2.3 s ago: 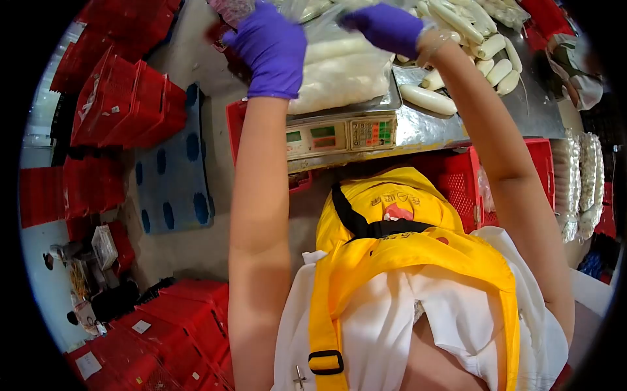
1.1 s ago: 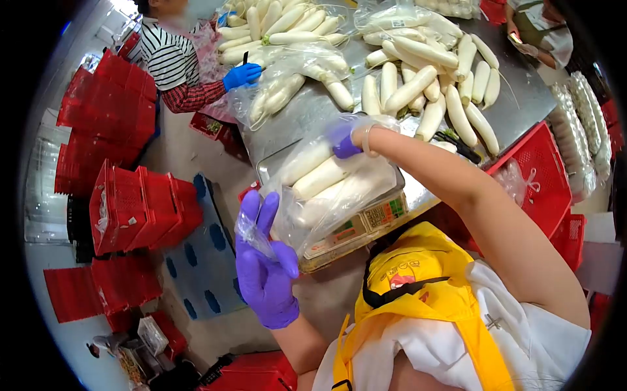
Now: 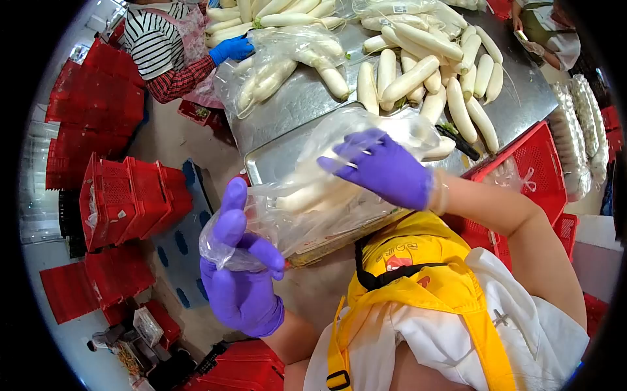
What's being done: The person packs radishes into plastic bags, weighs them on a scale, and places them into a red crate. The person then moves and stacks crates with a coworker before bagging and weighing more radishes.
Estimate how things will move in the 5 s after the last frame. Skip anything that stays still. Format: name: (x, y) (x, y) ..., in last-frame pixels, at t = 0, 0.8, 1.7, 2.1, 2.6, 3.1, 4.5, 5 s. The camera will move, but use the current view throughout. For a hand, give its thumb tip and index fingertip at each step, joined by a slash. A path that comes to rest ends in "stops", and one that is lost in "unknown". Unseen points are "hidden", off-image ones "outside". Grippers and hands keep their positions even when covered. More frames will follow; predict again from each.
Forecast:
clear plastic bag of radishes: (328, 181) (349, 198) (361, 220) (325, 176) (338, 175) (349, 196) (564, 213) (542, 190)
left hand: (221, 280)/(219, 209) (251, 196)/(248, 149) (355, 225)/(348, 203) (248, 173)/(244, 160) (260, 182)/(258, 144) (296, 207)/(289, 165) (594, 201)/(599, 195) (532, 182)/(535, 177)
right hand: (361, 170)/(333, 162) (364, 195)/(312, 164) (343, 206)/(320, 186) (382, 232)/(373, 219) (400, 203)/(399, 186) (333, 186)/(303, 158) (581, 206)/(581, 211) (579, 194)/(579, 194)

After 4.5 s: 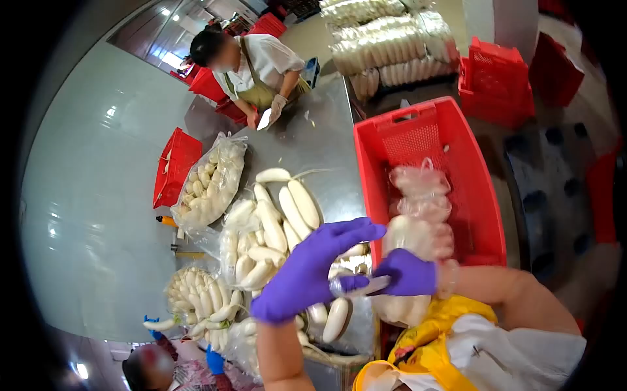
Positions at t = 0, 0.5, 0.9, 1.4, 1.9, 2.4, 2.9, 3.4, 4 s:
clear plastic bag of radishes: (407, 269) (425, 177) (406, 169) (397, 167) (406, 165) stops
labeled clear plastic bag of radishes: (230, 252) (230, 252) (230, 252) (230, 252) (230, 252) (230, 252) (236, 267) (220, 269) (281, 360)
left hand: (365, 281)/(375, 231) (417, 173)/(413, 163) (421, 197)/(422, 197) (415, 212)/(412, 196) (325, 321)/(316, 311) (264, 322)/(262, 315) (246, 354)/(250, 346) (245, 359)/(244, 354) (241, 372)/(248, 353)
right hand: (397, 252)/(401, 260) (423, 140)/(425, 135) (409, 151)/(406, 141) (400, 161)/(400, 145) (254, 258)/(242, 230) (227, 280)/(218, 253) (199, 258)/(197, 236) (168, 274)/(171, 275) (162, 346)/(167, 352)

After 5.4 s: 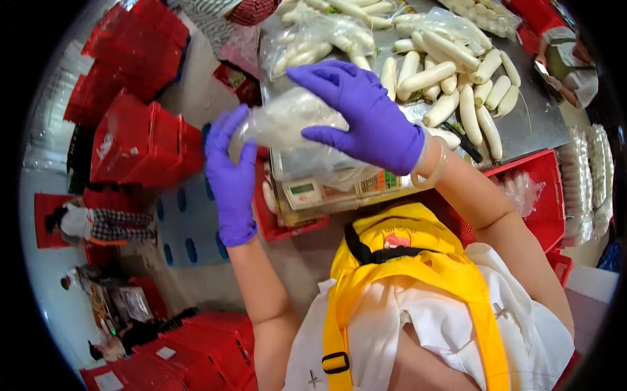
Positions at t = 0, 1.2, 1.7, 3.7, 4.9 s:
labeled clear plastic bag of radishes: (304, 122) (311, 117) (321, 124) (345, 112) (356, 119)
white radish: hidden hidden (344, 98) (492, 43) (491, 42)
long white radish: (451, 49) (451, 49) (451, 49) (451, 49) (451, 35)
left hand: (253, 142)/(241, 115) (231, 178)/(221, 162) (217, 177)/(236, 130) (269, 112)/(274, 76) (329, 89)/(307, 82)
right hand: (310, 134)/(296, 78) (345, 116)/(342, 114) (344, 125)/(344, 105) (481, 51)/(452, 40) (471, 56)/(478, 28)

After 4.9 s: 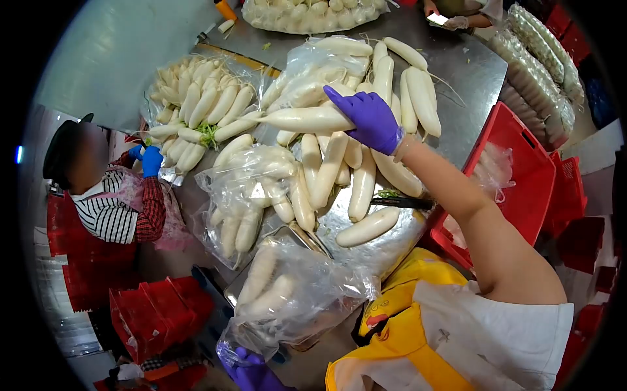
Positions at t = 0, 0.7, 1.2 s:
long white radish: (310, 119) (327, 142) (321, 120)
right hand: (348, 128)/(330, 89) (350, 131)/(324, 147) (324, 136)/(321, 107)

